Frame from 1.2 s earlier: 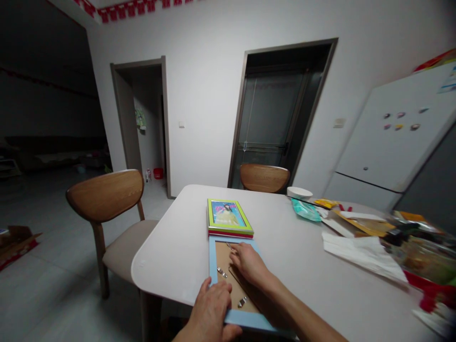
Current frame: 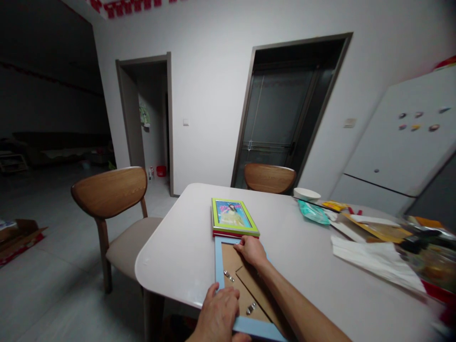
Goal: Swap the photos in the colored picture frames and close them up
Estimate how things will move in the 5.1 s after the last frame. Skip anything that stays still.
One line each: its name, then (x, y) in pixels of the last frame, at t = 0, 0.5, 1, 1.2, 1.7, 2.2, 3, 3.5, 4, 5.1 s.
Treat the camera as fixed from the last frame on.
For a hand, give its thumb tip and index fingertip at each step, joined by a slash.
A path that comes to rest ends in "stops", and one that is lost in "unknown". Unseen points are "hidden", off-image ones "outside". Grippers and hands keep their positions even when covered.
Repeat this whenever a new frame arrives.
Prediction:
right hand: (237, 245)/(241, 248) (242, 242)/(245, 245) (240, 289)/(233, 287) (245, 280)/(241, 282) (244, 273)/(241, 273) (249, 282)/(248, 278) (257, 291)/(255, 283) (261, 275)/(256, 276) (255, 271)/(256, 276) (260, 287)/(260, 281)

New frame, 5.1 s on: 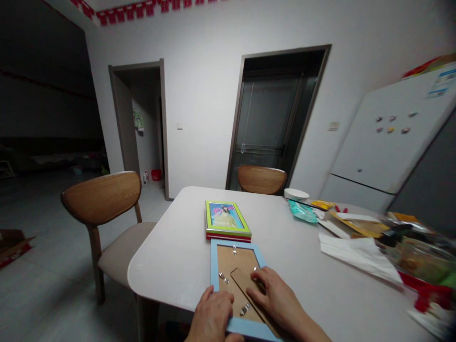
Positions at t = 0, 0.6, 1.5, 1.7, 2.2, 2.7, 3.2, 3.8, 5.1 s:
light blue picture frame: (241, 283) (241, 283) (241, 283) (241, 283) (241, 283) (241, 283) (241, 283) (241, 283) (238, 267)
brown backing board with stand: (240, 280) (240, 280) (240, 280) (240, 280) (240, 280) (240, 280) (240, 280) (214, 271) (180, 268)
pink portrait photo with cream card: hidden hidden hidden hidden hidden hidden hidden (247, 277) (237, 266)
left hand: outside/(237, 305) outside/(238, 309) outside/(236, 315) outside/(236, 316) outside/(238, 313) (236, 340)/(238, 310) (236, 337)/(239, 314) (189, 302)/(210, 273) (275, 334)/(254, 268)
right hand: (251, 286)/(251, 281) (260, 281)/(258, 281) (224, 268)/(222, 270) (231, 285)/(227, 271) (238, 305)/(232, 268) (265, 284)/(265, 268) (261, 300)/(255, 280) (260, 283)/(257, 272) (264, 268)/(264, 239)

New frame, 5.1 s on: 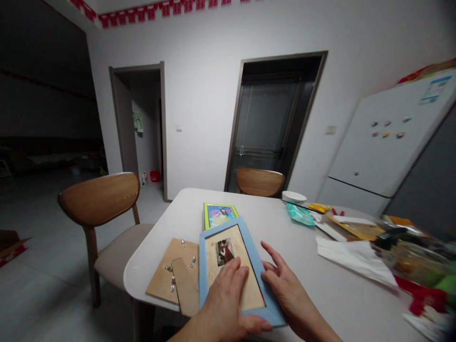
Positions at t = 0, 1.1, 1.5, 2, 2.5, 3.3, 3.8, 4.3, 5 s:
light blue picture frame: (234, 269) (236, 286) (235, 282) (257, 287) (249, 284) stops
pink portrait photo with cream card: (233, 268) (236, 282) (232, 274) (212, 270) (241, 277) (247, 287) (239, 297) (258, 288) (253, 270)
left hand: (270, 337)/(249, 270) (262, 332)/(246, 286) (240, 307)/(248, 274) (190, 259)/(187, 251) (227, 287)/(226, 275) (231, 283)/(234, 282) (219, 256)/(225, 256) (229, 303)/(225, 279) (262, 331)/(247, 274)
right hand: (259, 269)/(260, 241) (256, 277)/(244, 266) (252, 272)/(247, 268) (279, 278)/(277, 268) (260, 260)/(255, 252) (261, 257)/(245, 257) (252, 264)/(242, 255) (269, 266)/(266, 257) (262, 246)/(259, 235)

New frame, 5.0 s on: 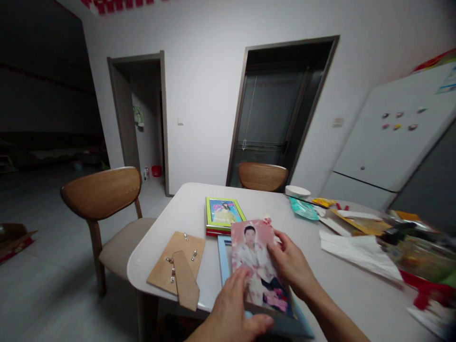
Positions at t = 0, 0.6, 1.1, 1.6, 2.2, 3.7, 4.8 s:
brown backing board with stand: (178, 264) (178, 264) (178, 264) (178, 264) (178, 264) (180, 265) (246, 276)
pink portrait photo with cream card: (258, 266) (252, 272) (256, 274) (254, 275) (249, 275) (252, 277) hidden
left hand: (268, 326)/(251, 270) (244, 273)/(243, 259) (249, 338)/(249, 292) (244, 339)/(248, 314) outside/(252, 313) (160, 298)/(165, 270) (242, 315)/(242, 302)
right hand: (267, 242)/(264, 231) (263, 257)/(262, 243) (267, 265)/(266, 249) (265, 264)/(262, 250) (261, 272)/(258, 258) (222, 260)/(221, 250) (264, 297)/(254, 283)

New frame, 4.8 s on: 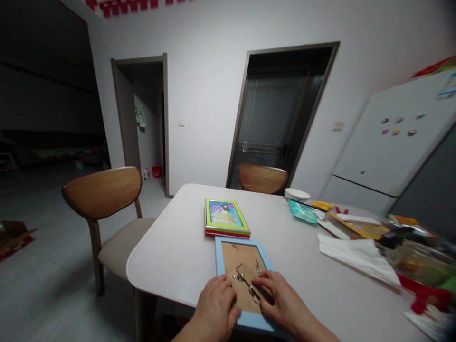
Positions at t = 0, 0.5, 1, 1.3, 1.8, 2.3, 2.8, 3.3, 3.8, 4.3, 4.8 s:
left hand: (239, 314)/(239, 302) (244, 331)/(243, 306) (245, 331)/(241, 293) (243, 332)/(240, 291) (243, 332)/(241, 295) (243, 330)/(242, 300) (243, 330)/(242, 304) (243, 334)/(242, 304) (237, 325)/(241, 303) (239, 315)/(235, 295) (242, 321)/(237, 302)
right hand: (261, 296)/(251, 283) (260, 276)/(252, 267) (263, 271)/(263, 280) (263, 283)/(254, 275) (252, 327)/(243, 298) (256, 329)/(245, 310) (262, 335)/(250, 317) (239, 273)/(236, 278) (224, 270)/(225, 279) (228, 260)/(227, 258) (238, 242)/(236, 240)

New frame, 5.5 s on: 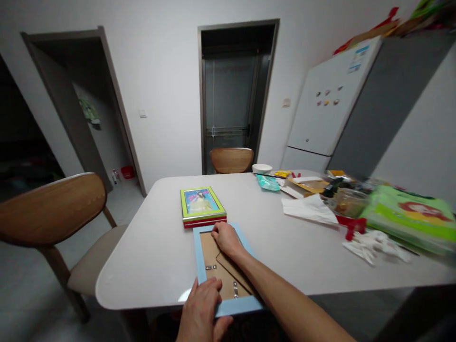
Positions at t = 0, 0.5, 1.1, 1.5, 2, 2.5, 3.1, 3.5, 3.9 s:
light blue picture frame: (224, 263) (224, 263) (240, 242) (274, 239) (269, 235) stops
brown backing board with stand: (224, 263) (224, 263) (224, 236) hidden hidden hidden hidden hidden hidden
pink portrait photo with cream card: hidden hidden (249, 238) (276, 239) (269, 234) stops
lime green picture frame: (202, 203) (202, 203) (202, 203) (202, 203) (202, 203) (202, 204) (230, 225) (227, 272) (221, 269)
left hand: (225, 316)/(224, 286) (221, 297)/(227, 296) (251, 269)/(239, 251) (262, 273)/(254, 267) (230, 257)/(229, 245) (193, 226)/(193, 215) (225, 246)/(218, 228) (212, 269)/(213, 246) (189, 273)/(186, 252)
right hand: (215, 232)/(213, 235) (224, 227)/(221, 230) (250, 243)/(248, 233) (284, 222)/(285, 210) (279, 220)/(275, 215) (226, 208)/(226, 205) (240, 221)/(245, 203) (224, 306)/(207, 282) (198, 316)/(185, 291)

